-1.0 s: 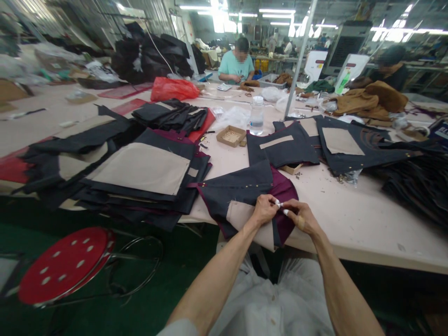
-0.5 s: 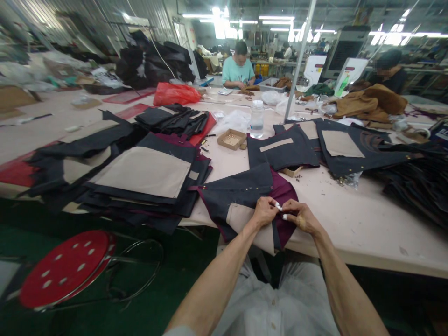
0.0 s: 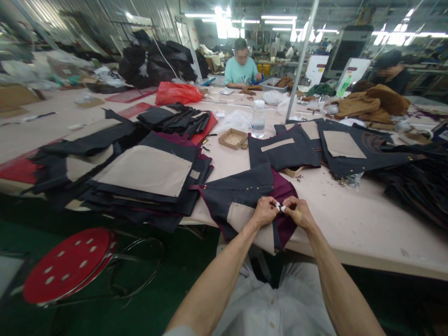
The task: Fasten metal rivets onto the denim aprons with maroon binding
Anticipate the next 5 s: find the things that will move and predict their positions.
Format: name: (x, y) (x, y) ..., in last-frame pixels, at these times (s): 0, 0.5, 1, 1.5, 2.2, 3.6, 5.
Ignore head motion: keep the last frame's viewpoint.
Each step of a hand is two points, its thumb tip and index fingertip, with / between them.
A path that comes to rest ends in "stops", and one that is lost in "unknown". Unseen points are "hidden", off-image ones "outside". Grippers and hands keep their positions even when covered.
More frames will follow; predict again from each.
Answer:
left hand: (278, 210)/(280, 208) (277, 210)/(279, 206) (278, 207)/(278, 202) (272, 203)/(272, 199) (267, 202)/(266, 199) (278, 210)/(279, 208) (282, 209)/(281, 208)
right hand: (285, 209)/(287, 211) (282, 208)/(285, 209) (281, 209)/(283, 205) (280, 207)/(279, 204) (279, 210)/(277, 205) (291, 215)/(287, 211) (293, 212)/(289, 208)

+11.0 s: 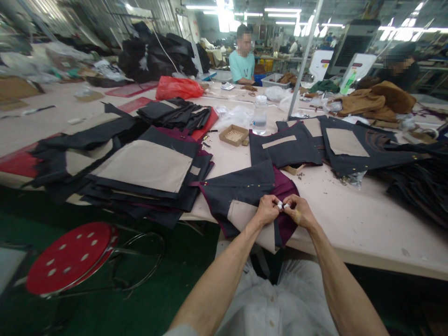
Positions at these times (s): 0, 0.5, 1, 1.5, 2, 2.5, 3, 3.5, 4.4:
left hand: (279, 209)/(281, 206) (281, 208)/(283, 206) (277, 203)/(278, 200) (270, 199)/(268, 197) (270, 206)/(274, 199) (267, 204)/(270, 200) stops
right hand: (286, 208)/(287, 207) (286, 208)/(287, 206) (283, 204)/(284, 202) (280, 207)/(278, 203) (279, 208)/(277, 204) (279, 205)/(278, 203) (279, 205)/(279, 204) (277, 206)/(279, 203) (287, 195)/(287, 194)

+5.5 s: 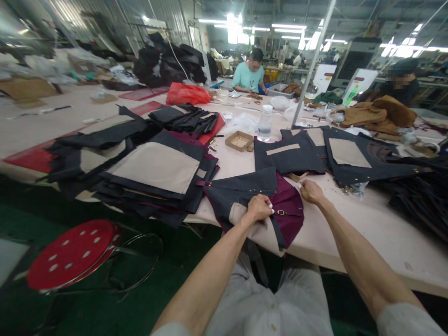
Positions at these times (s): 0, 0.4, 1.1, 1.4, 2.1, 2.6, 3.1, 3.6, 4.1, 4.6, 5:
dark denim apron with maroon lining and beige pocket: (255, 203) (255, 203) (254, 202) (254, 201) (252, 198) (257, 201) (265, 211) (263, 217) (273, 185) (291, 214) (283, 204)
left hand: (271, 211)/(271, 207) (269, 211)/(270, 206) (268, 208)/(269, 205) (266, 207)/(269, 204) (268, 203)/(267, 198) (270, 197)/(269, 194) (249, 227)/(244, 227) (219, 238)/(212, 234) (253, 244)/(245, 245) (285, 194)/(267, 171) (274, 199)/(270, 194)
right hand: (301, 189)/(301, 189) (280, 212)/(277, 213) (281, 209)/(277, 209) (280, 209)/(277, 208) (279, 209)/(278, 205) (293, 216)/(292, 214) (298, 203)/(302, 197) unknown

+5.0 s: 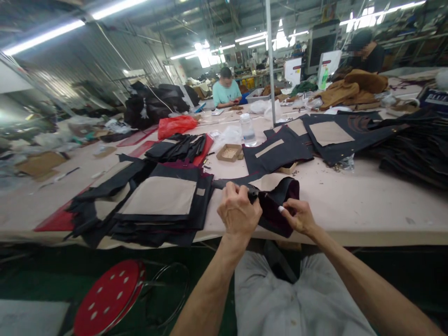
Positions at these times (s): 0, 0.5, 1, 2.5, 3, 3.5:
dark denim apron with maroon lining and beige pocket: (266, 199) (261, 202) (255, 206) (253, 212) (253, 212) (252, 216)
left hand: (252, 197)/(249, 194) (284, 231)/(282, 233) (269, 203)/(270, 201) (272, 212)/(273, 211) unknown
right hand: (282, 210)/(283, 213) (278, 207)/(284, 208) (282, 221)/(280, 207) (284, 213)/(284, 215) (284, 213)/(283, 214) (289, 205)/(285, 194)

